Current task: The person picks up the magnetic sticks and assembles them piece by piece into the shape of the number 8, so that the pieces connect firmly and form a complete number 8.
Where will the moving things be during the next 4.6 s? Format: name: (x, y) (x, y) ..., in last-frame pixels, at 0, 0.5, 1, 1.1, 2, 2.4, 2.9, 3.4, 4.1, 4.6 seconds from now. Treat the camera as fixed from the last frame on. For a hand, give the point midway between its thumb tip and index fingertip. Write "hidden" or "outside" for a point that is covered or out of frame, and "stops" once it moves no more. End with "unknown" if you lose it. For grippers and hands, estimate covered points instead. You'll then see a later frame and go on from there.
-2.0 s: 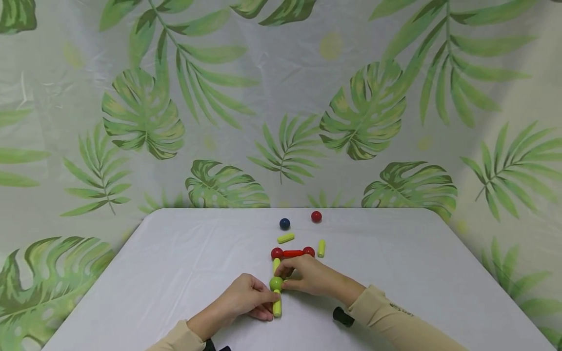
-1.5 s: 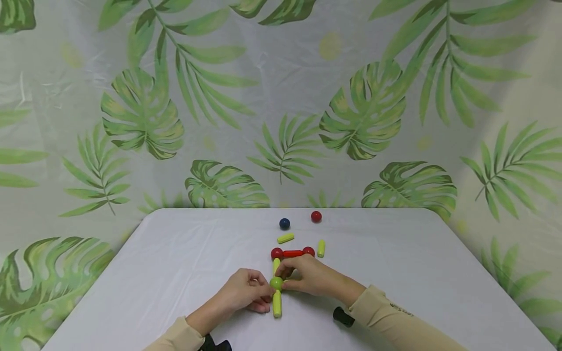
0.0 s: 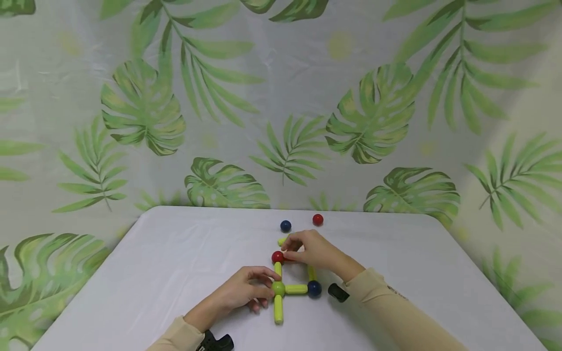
blue magnetic ball: (285, 226) (285, 226) (285, 226) (285, 226) (285, 226) (286, 227) (287, 227) (290, 233) (295, 256) (295, 277)
right hand: (288, 254) (291, 224) (289, 223) (289, 223) (288, 225) (288, 226) (290, 227) (293, 233) (297, 256) (298, 276)

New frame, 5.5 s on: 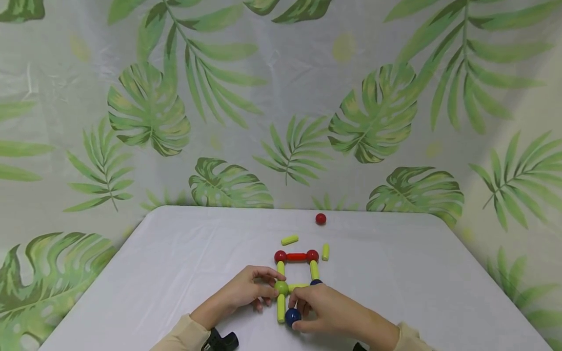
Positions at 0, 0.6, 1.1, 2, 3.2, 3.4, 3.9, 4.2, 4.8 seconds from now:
blue magnetic ball: (292, 317) (287, 331) (284, 328) (282, 327) stops
left hand: (286, 284) (286, 283) (287, 284) (286, 282) (289, 328) stops
right hand: (295, 318) (290, 331) (287, 329) (286, 320) (299, 236) (297, 235) (296, 237) (297, 239) (301, 239)

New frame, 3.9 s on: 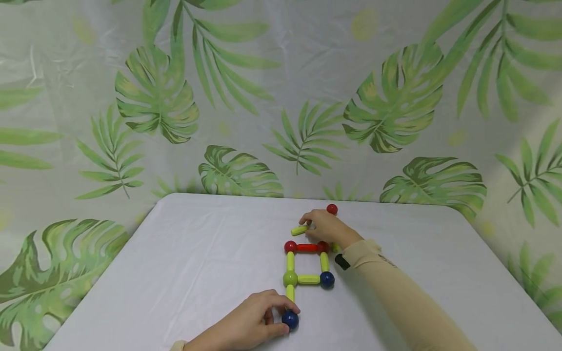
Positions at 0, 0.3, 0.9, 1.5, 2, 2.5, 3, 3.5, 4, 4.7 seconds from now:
yellow-green magnetic stick: (299, 230) (300, 230) (303, 229) (313, 245) (323, 279) (319, 308) (314, 322) (312, 321) stops
right hand: (307, 229) (307, 230) (311, 231) (321, 248) (330, 281) (327, 310) (322, 321) (319, 323) stops

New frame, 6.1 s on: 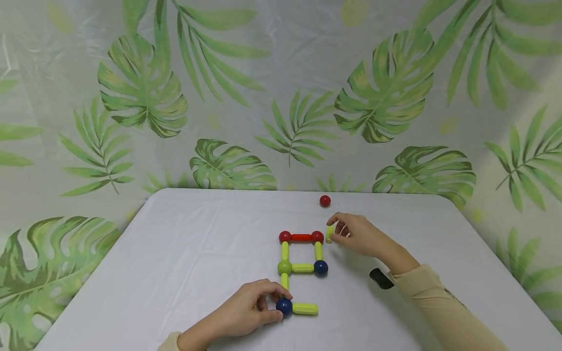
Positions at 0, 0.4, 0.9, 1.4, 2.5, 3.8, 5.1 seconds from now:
red magnetic ball: (325, 201) (325, 201) (325, 201) (324, 200) (324, 201) (340, 212) (356, 241)
right hand: (332, 231) (335, 212) (333, 202) (330, 199) (327, 199) (342, 211) (357, 240)

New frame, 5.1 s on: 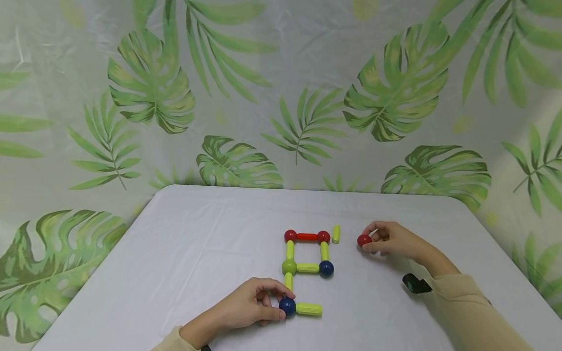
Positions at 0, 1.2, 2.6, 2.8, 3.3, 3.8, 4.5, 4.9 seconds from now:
red magnetic ball: (364, 242) (350, 294) (333, 307) stops
left hand: (293, 306) (294, 306) (294, 305) (294, 305) (294, 306) (292, 285) (296, 269) (297, 270)
right hand: (365, 242) (353, 292) (335, 305) stops

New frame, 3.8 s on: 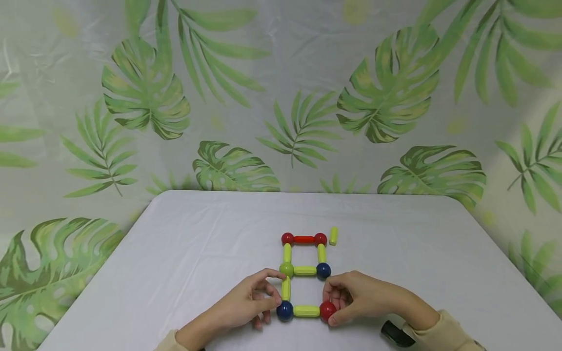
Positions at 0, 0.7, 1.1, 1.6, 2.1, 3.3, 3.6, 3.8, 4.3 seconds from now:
left hand: (289, 288) (293, 272) stops
right hand: (331, 308) (331, 308) (331, 308) (331, 308) (336, 299) (341, 232) (339, 234) stops

